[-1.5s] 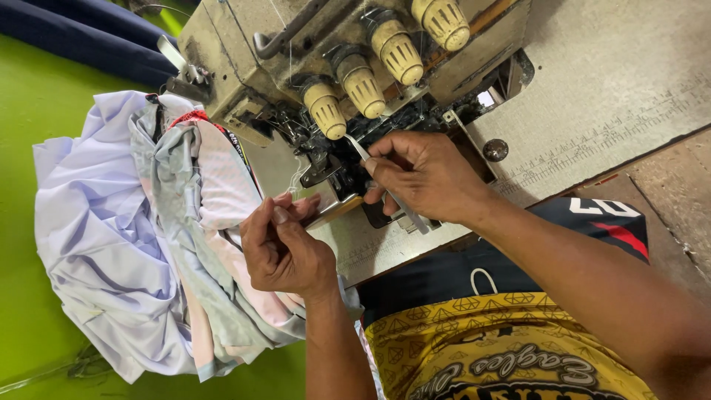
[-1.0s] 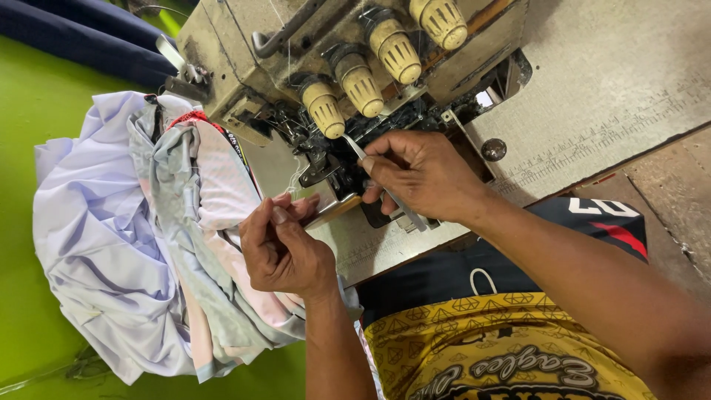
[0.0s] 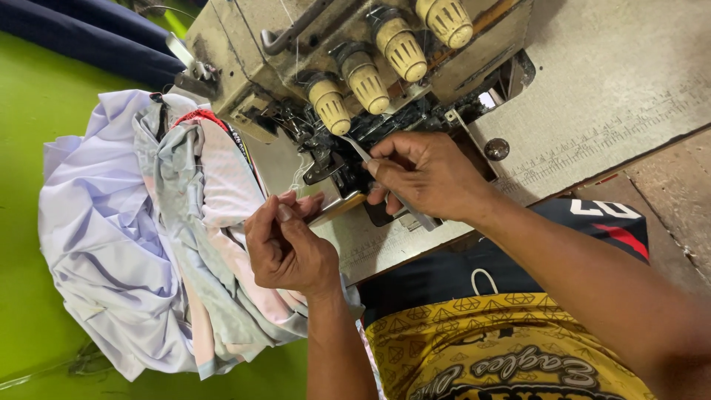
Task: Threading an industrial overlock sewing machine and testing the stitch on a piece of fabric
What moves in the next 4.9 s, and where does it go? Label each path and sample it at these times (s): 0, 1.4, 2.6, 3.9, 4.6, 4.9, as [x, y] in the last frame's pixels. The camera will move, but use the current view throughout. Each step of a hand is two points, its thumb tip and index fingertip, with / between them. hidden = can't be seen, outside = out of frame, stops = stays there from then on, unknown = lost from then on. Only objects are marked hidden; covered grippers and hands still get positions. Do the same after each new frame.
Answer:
metal tweezers: [389, 181] [389, 178] [476, 207] hidden hidden [509, 170]
white sewing thread: [342, 137] [335, 143] [353, 185] [390, 183] [389, 186] [376, 176]
left hand: [276, 209]/[274, 200] [277, 209]/[274, 201] [405, 255]/[404, 249] [414, 228]/[422, 220] [389, 210]/[392, 193] [392, 211]/[393, 186]
right hand: [371, 171]/[363, 169] [374, 172]/[364, 170] [472, 207]/[453, 206] unknown

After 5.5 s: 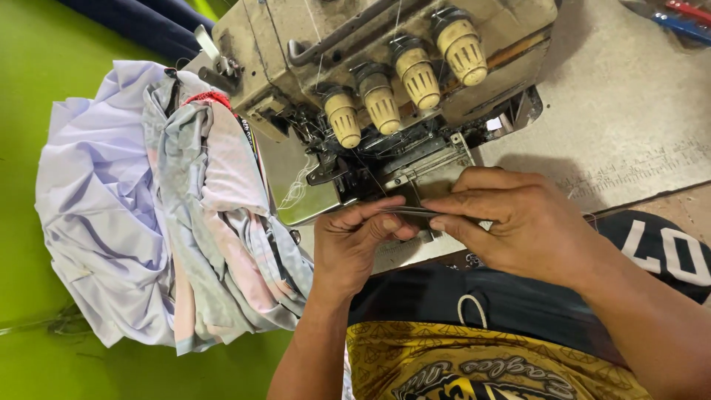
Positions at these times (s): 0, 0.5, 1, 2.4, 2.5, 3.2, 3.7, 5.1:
metal tweezers: [435, 213] [441, 208] [406, 153] stops
white sewing thread: [375, 186] [375, 184] [373, 148] hidden hidden hidden hidden hidden
left hand: [396, 217]/[399, 197] [393, 218]/[396, 196] [378, 237]/[382, 216] [401, 232]/[402, 224] [402, 232]/[402, 224] [404, 234]/[405, 226] stops
right hand: [437, 223]/[420, 201] [433, 217]/[419, 199] [405, 161]/[395, 149] [401, 153]/[389, 144] [401, 153]/[389, 144] [405, 156]/[391, 144] stops

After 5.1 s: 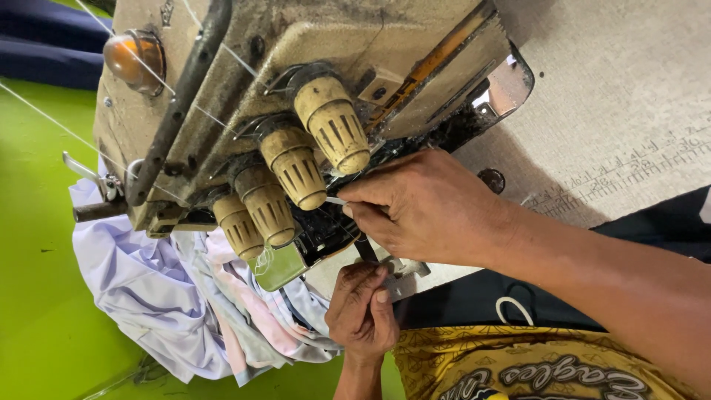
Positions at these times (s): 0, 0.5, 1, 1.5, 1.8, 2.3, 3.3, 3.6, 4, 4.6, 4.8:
metal tweezers: [349, 203] [349, 204] [350, 202] [347, 200] [345, 200] [345, 200] [350, 200] [343, 202] [339, 200] [386, 194] [421, 193]
right hand: [352, 207]/[338, 197] [353, 210]/[340, 195] [354, 208]/[342, 194] [352, 210]/[339, 196] [350, 208]/[337, 195] [346, 208]/[333, 193] [347, 212]/[339, 190] [341, 212]/[336, 196] [338, 213]/[337, 193] [382, 209]/[368, 185] [422, 216]/[409, 185]

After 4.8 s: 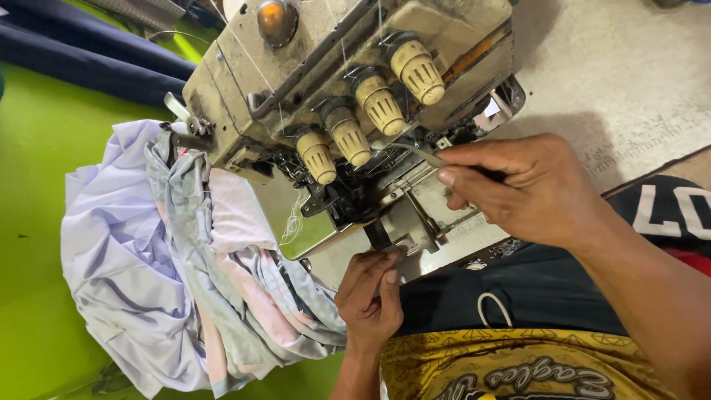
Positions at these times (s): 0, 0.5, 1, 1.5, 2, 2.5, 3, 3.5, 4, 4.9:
metal tweezers: [447, 166] [520, 142] [561, 119] [472, 189] [351, 188] [386, 188] [363, 184] [356, 184] [359, 185] [360, 180]
white sewing thread: [384, 148] [446, 118] [475, 106] [355, 201] [350, 204] [344, 208] [342, 195] [341, 200] [340, 208] [349, 198]
left hand: [390, 271]/[396, 257] [392, 271]/[397, 259] [395, 271]/[399, 259] [393, 270]/[397, 257] [395, 270]/[399, 258] [349, 220]/[324, 198] [329, 204]/[320, 199] [334, 212]/[333, 214] [350, 221]/[337, 216] [338, 205]/[342, 203]
right hand: [446, 184]/[437, 160] [516, 157]/[517, 129] [554, 125]/[554, 108] [429, 224]/[416, 195] [331, 216]/[358, 196] [381, 212]/[387, 207] [396, 207]/[373, 184] [376, 193]/[380, 197] [376, 197]/[373, 190] [400, 198]/[396, 198]

